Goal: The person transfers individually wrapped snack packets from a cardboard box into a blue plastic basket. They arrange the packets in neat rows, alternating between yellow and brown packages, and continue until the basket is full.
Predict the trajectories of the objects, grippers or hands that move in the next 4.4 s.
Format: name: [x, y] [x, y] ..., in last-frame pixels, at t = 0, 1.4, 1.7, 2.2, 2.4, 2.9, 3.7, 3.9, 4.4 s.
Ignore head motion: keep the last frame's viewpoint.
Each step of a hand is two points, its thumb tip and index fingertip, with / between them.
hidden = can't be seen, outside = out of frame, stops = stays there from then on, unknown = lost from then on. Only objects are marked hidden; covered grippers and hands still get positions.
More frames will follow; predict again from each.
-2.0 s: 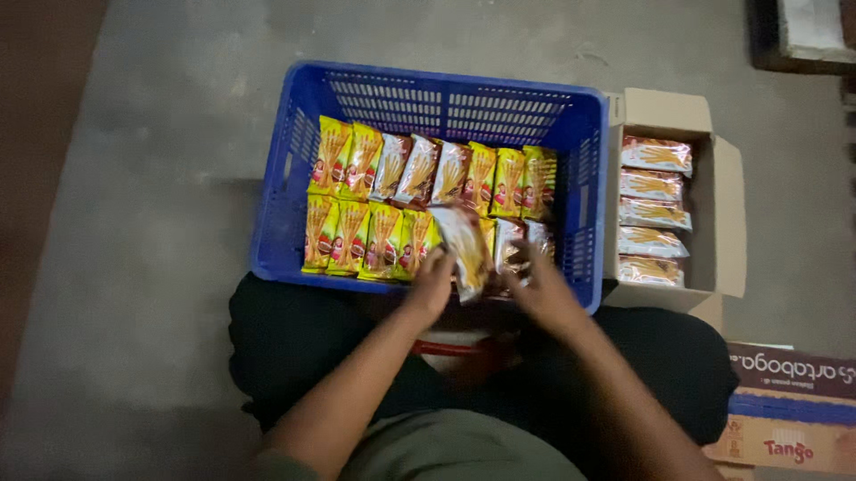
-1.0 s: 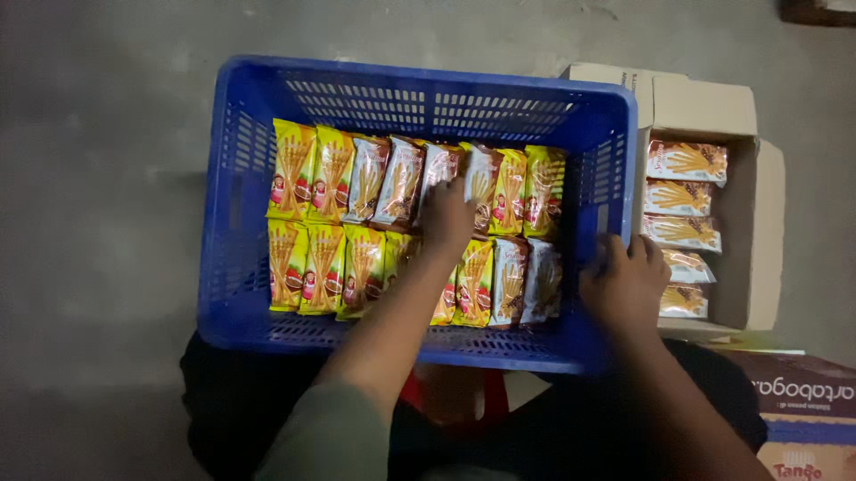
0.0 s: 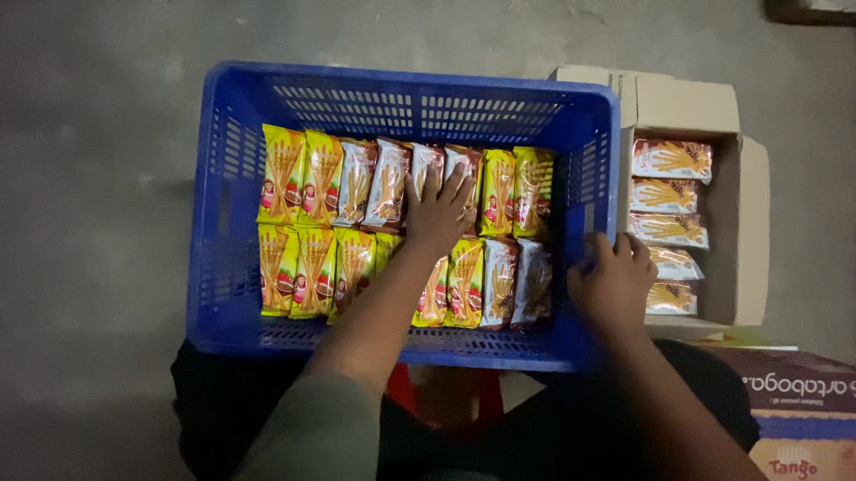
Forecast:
white and brown snack packet: [667, 230] [667, 230] [667, 230] [645, 230] [657, 233] [704, 242] [470, 294] [434, 265] [471, 194]
left hand: [473, 213]/[468, 179] [487, 330]/[477, 340] [482, 325]/[474, 333] [476, 318]/[470, 332] [479, 321]/[472, 330] [486, 325]/[478, 329] [472, 324]/[468, 303] [431, 294]/[426, 272] [471, 222]/[462, 201]
right hand: [581, 272]/[590, 246] [692, 268]/[691, 257] [710, 238]/[710, 217] [646, 254]/[676, 218] [683, 256]/[676, 246] [695, 272]/[709, 264] [537, 302]/[538, 279] [565, 279]/[596, 232] [585, 254]/[607, 246]

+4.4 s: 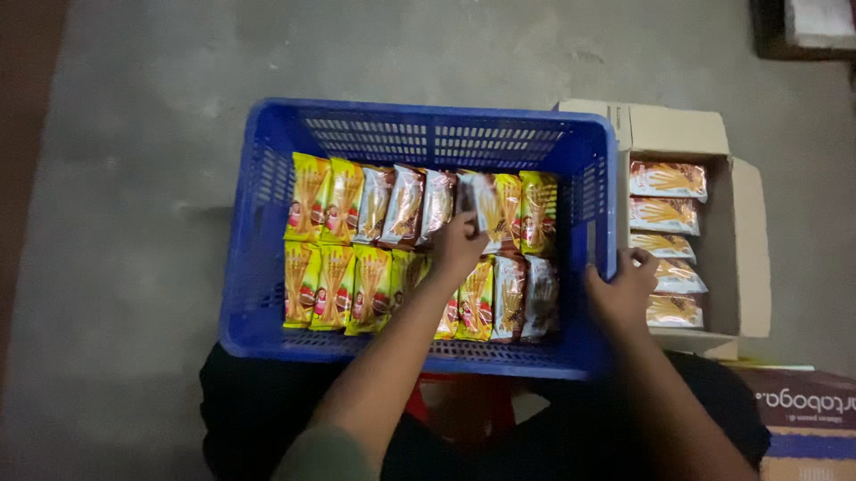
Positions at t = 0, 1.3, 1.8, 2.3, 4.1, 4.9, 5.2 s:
white and brown snack packet: [481, 211] [507, 205] stops
white and brown snack packet: [667, 180] [667, 180] [667, 180] [667, 180] [654, 182] [556, 293] [498, 293]
left hand: [481, 237]/[473, 218] [505, 234]/[500, 218] [516, 268]/[514, 254] [508, 343]/[507, 342] [485, 334]/[479, 340] [523, 341]/[522, 311] [504, 334]/[494, 313]
right hand: [590, 267]/[612, 260] [591, 264]/[612, 265] [590, 263]/[608, 263] [604, 258]/[608, 259] [654, 194]/[685, 181] [575, 307]/[578, 290] [548, 309]/[547, 290]

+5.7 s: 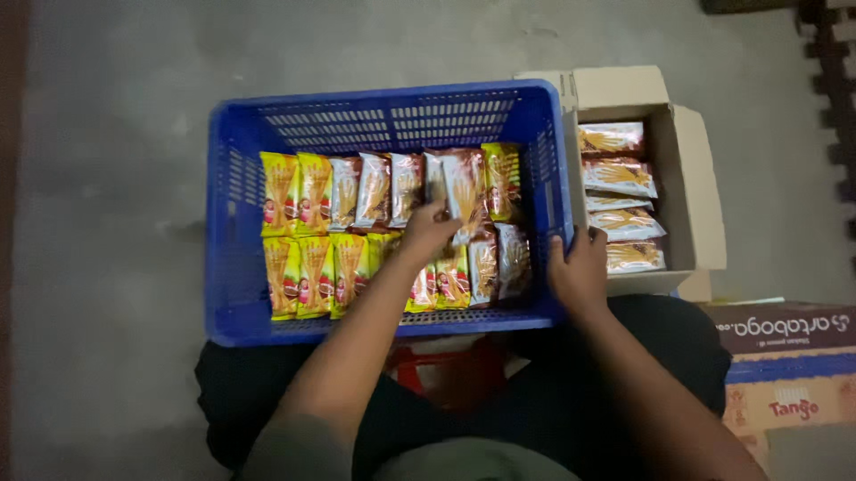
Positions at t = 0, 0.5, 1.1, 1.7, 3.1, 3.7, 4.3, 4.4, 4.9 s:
white and brown snack packet: [461, 194] [503, 183] stops
white and brown snack packet: [618, 176] [618, 176] [618, 176] [618, 176] [606, 176] [626, 176] [534, 233] [500, 256] [348, 258]
left hand: [469, 226]/[457, 211] [499, 201]/[492, 196] [512, 199]/[510, 171] [491, 254]/[487, 238] [462, 296]/[461, 307] [463, 291]/[456, 304] [471, 286]/[469, 279] [468, 284]/[465, 268] [333, 282]/[323, 265]
right hand: [557, 237]/[571, 231] [552, 241]/[570, 237] [552, 240]/[570, 238] [550, 241]/[568, 241] [645, 199]/[639, 158] [650, 194]/[658, 188] [545, 257]/[542, 260] [512, 276]/[515, 273] [501, 277]/[501, 260]

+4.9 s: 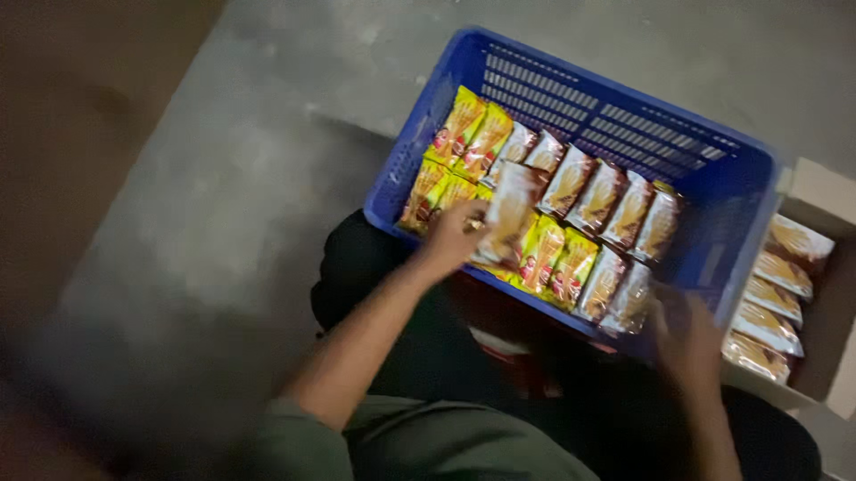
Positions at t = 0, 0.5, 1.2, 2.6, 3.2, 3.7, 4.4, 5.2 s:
white and brown snack packet: [510, 212] [436, 186] [422, 181] [419, 188] stops
white and brown snack packet: [768, 329] [768, 329] [768, 329] [768, 329] [768, 329] [767, 323] [803, 326] [665, 256]
left hand: [491, 225]/[488, 205] [416, 198]/[423, 191] [429, 219]/[440, 197] [560, 275]/[555, 275] [566, 270]/[557, 276] [546, 269]/[543, 275] [554, 272]/[552, 277] [628, 320]/[625, 296]
right hand: [652, 304]/[657, 289] [669, 324]/[673, 315] [670, 325]/[676, 316] [687, 313]/[701, 304] [800, 329]/[794, 320] [780, 362]/[759, 344] [839, 344]/[843, 338] [704, 288]/[706, 278]

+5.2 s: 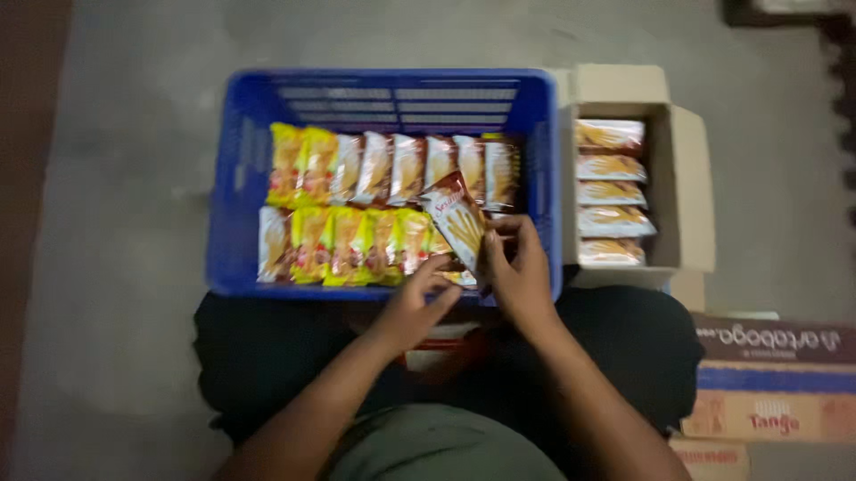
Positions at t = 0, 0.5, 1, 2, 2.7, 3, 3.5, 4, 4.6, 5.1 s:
white and brown snack packet: [456, 222] [358, 224] [309, 238] [313, 245] [311, 244] [300, 245] stops
white and brown snack packet: [615, 222] [615, 222] [615, 222] [615, 222] [615, 222] [615, 222] [615, 222] [615, 222] [598, 221] [624, 221]
left hand: [455, 290]/[454, 266] [351, 260]/[352, 242] [283, 258]/[291, 253] [301, 276]/[302, 229] [293, 269]/[291, 238] [345, 264]/[351, 257] [394, 270]/[384, 267] [393, 265]/[390, 272] [380, 266]/[386, 275] [390, 265]/[390, 276]
right hand: [494, 236]/[493, 226] [506, 262]/[506, 230] [519, 253]/[528, 235] [517, 255]/[517, 247] [518, 256]/[522, 247] [511, 253]/[515, 240] [553, 228]/[552, 222] [626, 219]/[628, 210] [620, 233]/[626, 224] [641, 240]/[646, 231]

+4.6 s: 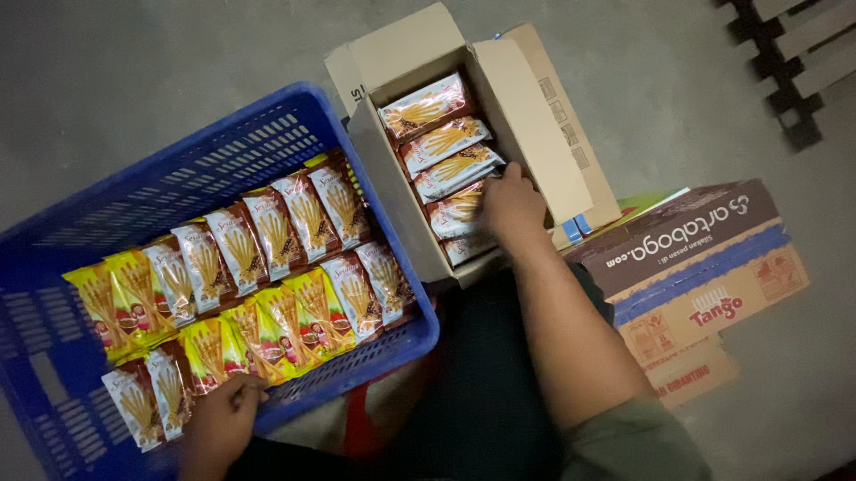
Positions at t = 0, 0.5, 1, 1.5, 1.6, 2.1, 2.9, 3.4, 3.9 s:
white and brown snack packet: [459, 210] [472, 212] [350, 288] [214, 417] [176, 423] [183, 388] [193, 386] [180, 394] [179, 391]
left hand: [253, 386]/[268, 386] [255, 387]/[267, 393] [263, 396]/[259, 378] [205, 416]/[223, 395] [162, 421]/[176, 403] [170, 385]/[161, 370] [169, 388]/[167, 368] [212, 411]/[184, 366] [196, 410]/[182, 367]
right hand: [486, 210]/[491, 194] [501, 221]/[503, 208] [395, 297]/[409, 276] [337, 364]/[324, 343] [371, 327]/[354, 309] [398, 300]/[385, 281] [390, 309]/[382, 286] [386, 314]/[379, 290] [392, 302]/[384, 284]

